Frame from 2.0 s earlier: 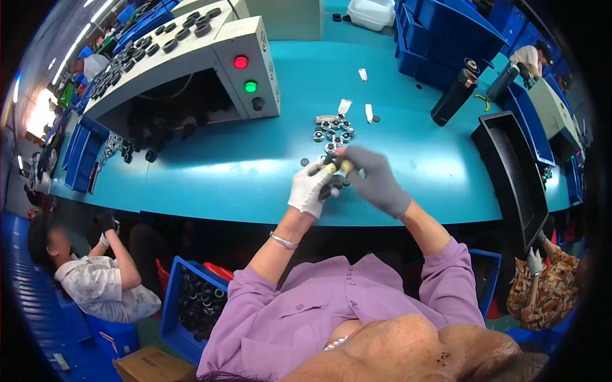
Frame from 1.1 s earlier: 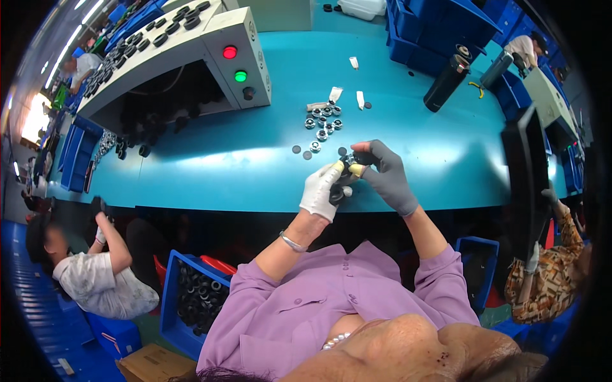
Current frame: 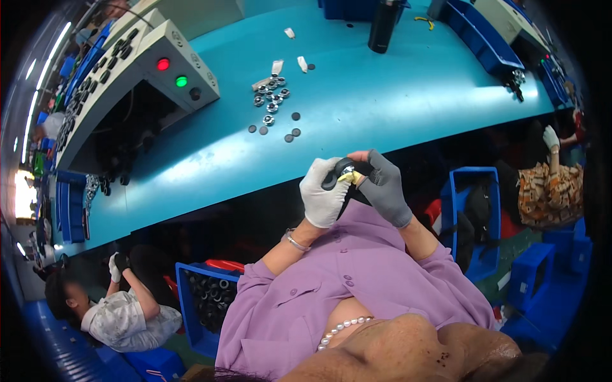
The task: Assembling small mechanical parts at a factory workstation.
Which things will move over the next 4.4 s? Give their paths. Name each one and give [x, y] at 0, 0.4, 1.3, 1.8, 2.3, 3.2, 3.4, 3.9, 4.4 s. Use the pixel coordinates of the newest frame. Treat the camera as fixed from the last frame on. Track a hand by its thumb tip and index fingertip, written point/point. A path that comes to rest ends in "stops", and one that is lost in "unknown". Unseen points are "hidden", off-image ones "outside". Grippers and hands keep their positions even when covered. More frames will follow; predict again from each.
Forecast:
silver wheel hub: [347, 172] hidden hidden [393, 179] hidden hidden hidden hidden hidden
silver wheel hub: [272, 108] [272, 108] [272, 108] [272, 108] [272, 108] [312, 105] [332, 123] [332, 136] [320, 143]
black rubber tire: [344, 167] [356, 189] [360, 195] [392, 180] hidden hidden hidden hidden hidden
black rubber tire: hidden hidden hidden [344, 198] [330, 188] [304, 154] [309, 151] [318, 153] [318, 150]
black rubber tire: hidden hidden hidden [340, 208] [324, 201] [306, 172] [303, 165] [309, 161] hidden
black rubber tire: hidden hidden hidden [335, 217] [314, 216] [300, 190] hidden hidden hidden
left hand: [349, 175]/[342, 162] [354, 193]/[355, 188] [362, 198]/[359, 191] [338, 181]/[354, 185] [316, 185]/[336, 170] [298, 159]/[309, 144] [320, 162]/[303, 133] [331, 161]/[316, 143] [326, 155]/[323, 142]
right hand: [356, 177]/[351, 158] [360, 197]/[364, 189] [374, 199]/[368, 189] [395, 182]/[391, 176] [340, 136]/[330, 132] [319, 110]/[308, 101] [339, 129]/[328, 120] [340, 144]/[329, 134] [336, 153]/[329, 140]

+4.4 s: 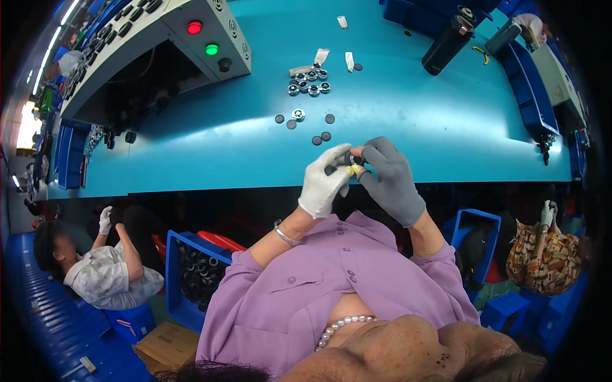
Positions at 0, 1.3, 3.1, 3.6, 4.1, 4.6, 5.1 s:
silver wheel hub: [352, 159] [361, 158] [362, 168] hidden hidden hidden hidden
silver wheel hub: [297, 115] [297, 115] [297, 115] [297, 115] [297, 115] [297, 115] [312, 105]
black rubber tire: [345, 160] [359, 154] [357, 162] [368, 182] hidden hidden hidden
black rubber tire: hidden hidden hidden hidden [359, 203] [335, 176] [303, 158]
black rubber tire: hidden hidden hidden hidden [337, 223] [319, 211] [301, 198]
left hand: [352, 168]/[352, 152] [361, 161]/[361, 153] [356, 163]/[350, 161] [362, 181]/[357, 185] [351, 209]/[368, 191] [334, 190]/[334, 163] [286, 156]/[311, 158]
right hand: [364, 170]/[361, 156] [377, 161]/[369, 141] [369, 175]/[365, 159] [379, 189]/[368, 179] [411, 205]/[410, 210] [344, 124]/[337, 115] [319, 107]/[310, 101]

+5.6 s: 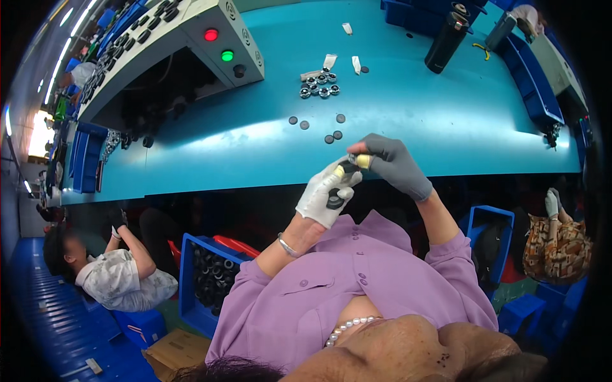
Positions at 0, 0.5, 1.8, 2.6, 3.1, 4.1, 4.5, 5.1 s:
silver wheel hub: [352, 159] [354, 168] hidden hidden [376, 207] [372, 204] [397, 202] hidden
black rubber tire: [348, 166] [350, 170] [368, 198] [370, 206] [375, 207] [371, 204] [397, 202] hidden
black rubber tire: [335, 200] [336, 204] hidden hidden hidden [353, 223] [351, 223] [344, 186]
left hand: [337, 166]/[349, 157] [348, 176]/[350, 158] [368, 202]/[370, 200] [370, 208]/[369, 210] [372, 206]/[374, 207] [366, 198]/[370, 206] [362, 192]/[371, 208] [336, 176]/[349, 174]
right hand: [362, 159]/[349, 151] [368, 175]/[357, 161] [381, 208]/[378, 196] [380, 213]/[378, 202] [385, 210]/[379, 200] [384, 211]/[376, 201] [407, 208]/[401, 200] [348, 96]/[339, 88]

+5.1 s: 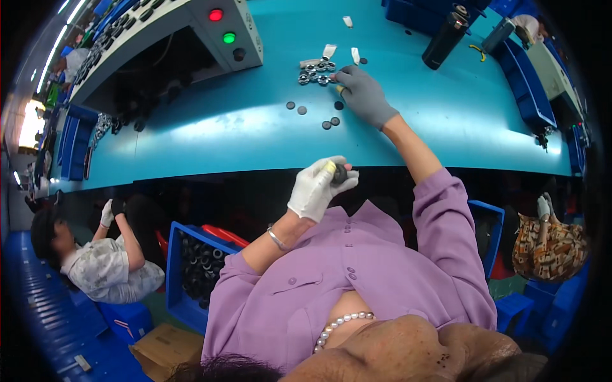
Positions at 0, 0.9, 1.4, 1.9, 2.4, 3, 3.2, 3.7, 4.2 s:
silver wheel hub: [333, 78] [349, 126] [359, 157] [362, 166] hidden hidden hidden [365, 188] [390, 196]
black rubber tire: [338, 174] [351, 156] [357, 154] [362, 164] [362, 166] [364, 174] [364, 177] [365, 188] [390, 196]
left hand: [331, 164]/[343, 162] [353, 161]/[352, 145] [361, 160]/[357, 139] [365, 169]/[363, 154] [359, 168]/[360, 161] [363, 178]/[363, 170] [361, 185]/[360, 175] [363, 187]/[364, 193] [352, 200]/[351, 193]
right hand: [343, 87]/[335, 79] [366, 166]/[356, 150] [372, 165]/[370, 145] [373, 174]/[369, 155] [374, 177]/[370, 157] [379, 179]/[369, 164] [377, 182]/[369, 168] [378, 194]/[369, 182] [392, 206]/[392, 192]

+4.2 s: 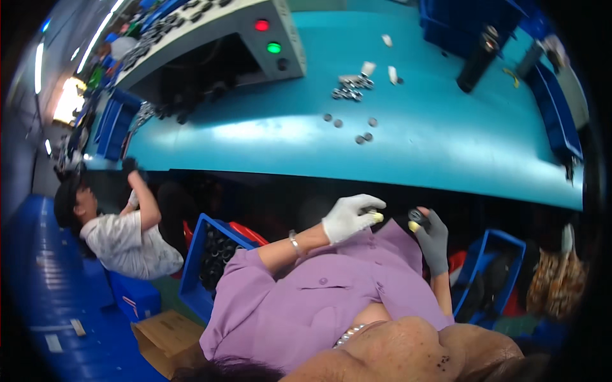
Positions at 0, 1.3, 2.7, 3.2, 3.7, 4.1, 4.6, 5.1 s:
black rubber tire: hidden hidden hidden hidden hidden [325, 118] [361, 119] [361, 128]
handful of black rubber tires: hidden hidden hidden hidden [248, 81] [332, 131] [341, 137] [347, 147]
right hand: [416, 225]/[418, 211] [405, 193]/[397, 182] [413, 185]/[405, 175] [413, 183]/[404, 174] [397, 152]/[388, 146] [347, 136]/[325, 118] [368, 131]/[366, 103] [366, 117]/[363, 125]

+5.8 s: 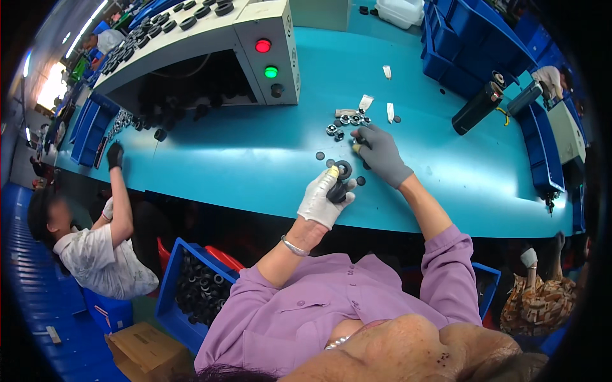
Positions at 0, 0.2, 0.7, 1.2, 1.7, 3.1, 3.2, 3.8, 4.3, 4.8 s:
silver wheel hub: [356, 141] [361, 159] [371, 191] [378, 195] [389, 206] [378, 230] [377, 231] [377, 240] [377, 246] hidden
black rubber tire: [342, 170] [347, 172] [368, 192] [377, 190] [388, 201] [376, 224] [375, 226] [370, 240] [375, 244] hidden
handful of black rubber tires: [337, 192] [340, 193] [360, 208] [370, 215] [369, 209] hidden hidden hidden [358, 262] [355, 254]
left hand: [332, 168]/[342, 168] [337, 171]/[346, 170] [358, 181]/[367, 182] [375, 195]/[376, 189] [388, 208]/[385, 190] [376, 229]/[377, 222] [375, 231]/[377, 223] [369, 242]/[369, 231] [366, 245]/[369, 242] [356, 227]/[368, 251]
right hand: [359, 147]/[354, 138] [364, 168]/[357, 155] [381, 202]/[374, 186] [387, 209]/[384, 186] [395, 216]/[399, 192] [388, 241]/[385, 224] [387, 242]/[385, 224] [385, 252]/[380, 238] [381, 255]/[378, 243] [422, 253]/[427, 241]

